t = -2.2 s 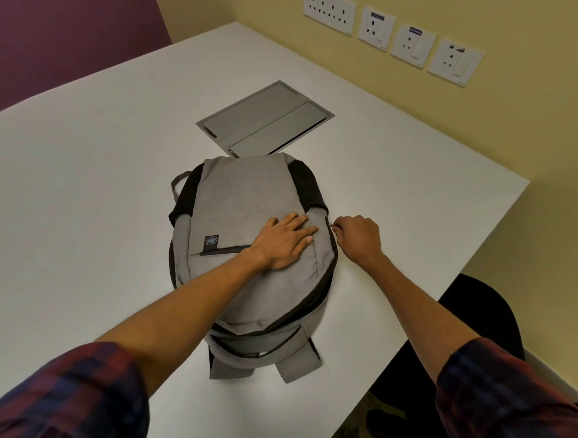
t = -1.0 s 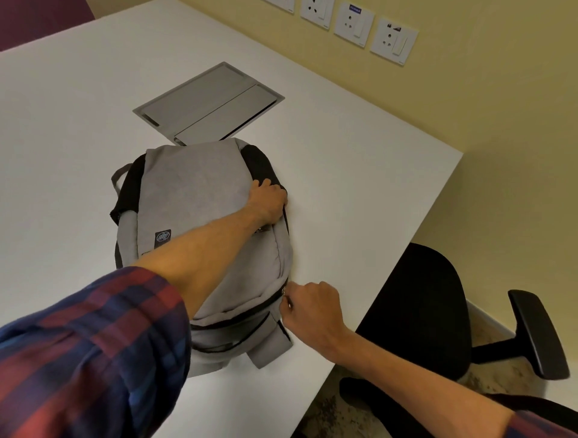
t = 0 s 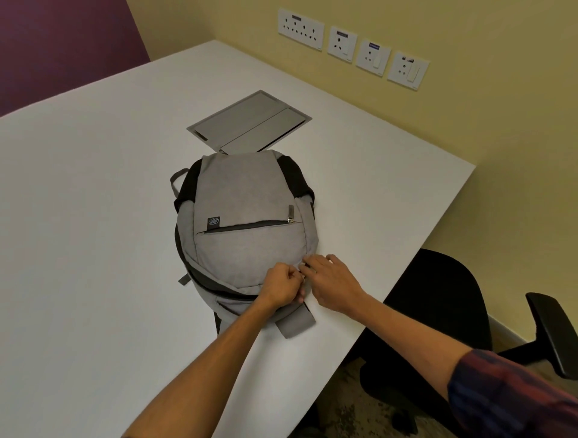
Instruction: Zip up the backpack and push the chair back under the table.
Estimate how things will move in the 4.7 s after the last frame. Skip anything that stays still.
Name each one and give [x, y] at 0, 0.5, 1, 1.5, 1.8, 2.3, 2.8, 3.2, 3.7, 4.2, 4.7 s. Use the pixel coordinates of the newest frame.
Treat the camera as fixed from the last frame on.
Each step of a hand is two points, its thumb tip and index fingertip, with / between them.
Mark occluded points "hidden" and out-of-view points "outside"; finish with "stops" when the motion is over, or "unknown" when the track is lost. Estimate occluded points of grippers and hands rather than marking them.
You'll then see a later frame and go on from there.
gray and black backpack: [247, 231] [247, 235] [247, 235] [250, 236] [251, 237] [252, 238] [250, 237] [253, 239] [307, 207] [360, 186] [363, 175]
left hand: [296, 278]/[302, 291] [234, 295]/[234, 308] [207, 295]/[211, 300] [177, 267]/[182, 269] [167, 240]/[171, 240] [167, 225]/[169, 220] [207, 223]/[186, 221] [216, 225]/[195, 220] [277, 179]/[259, 164] [339, 153]/[324, 139] [344, 149]/[319, 146]
right hand: [322, 288]/[310, 274] [327, 279]/[319, 280] [236, 300]/[237, 285] [232, 303]/[233, 301] [236, 301]/[234, 302] [230, 308]/[235, 304] [289, 225]/[319, 213] [289, 204]/[312, 219] [369, 195]/[370, 189] [417, 187]/[420, 184] [399, 171]/[424, 175]

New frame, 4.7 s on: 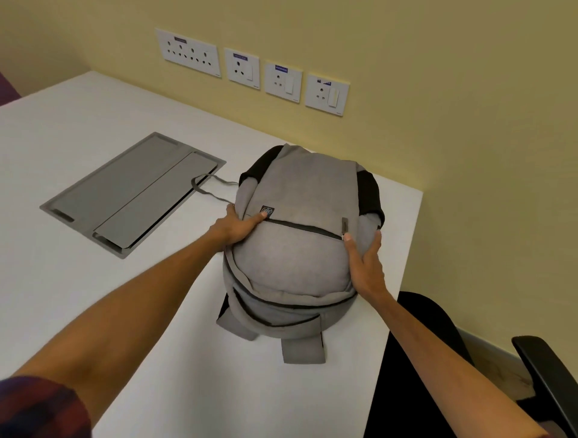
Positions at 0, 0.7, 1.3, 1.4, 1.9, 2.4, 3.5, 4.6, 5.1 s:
gray and black backpack: [300, 235] [295, 223] [294, 217] stops
black office chair: [415, 388] [415, 388] [415, 388] [415, 388] [415, 388] outside outside outside [416, 414]
left hand: [265, 216]/[233, 210] [253, 229]/[230, 212] [271, 376]/[269, 371] outside unknown
right hand: [343, 238]/[374, 231] [314, 247]/[349, 234] [374, 372]/[366, 353] outside unknown

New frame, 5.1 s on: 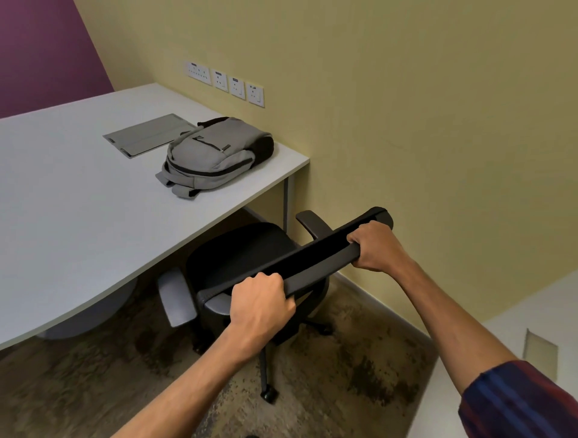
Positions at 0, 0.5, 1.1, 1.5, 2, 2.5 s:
black office chair: [266, 284] [262, 286] [245, 267] [240, 250] [238, 245] [237, 241]
left hand: [292, 288]/[280, 289] [283, 261]/[278, 262] [256, 227]/[251, 228] [249, 207]/[243, 206] [245, 193]/[240, 194] [237, 182]/[233, 183]
right hand: [356, 258]/[363, 254] [342, 226]/[346, 223] [313, 196]/[314, 194] [299, 179]/[299, 179] [292, 166]/[290, 167] [283, 159]/[283, 157]

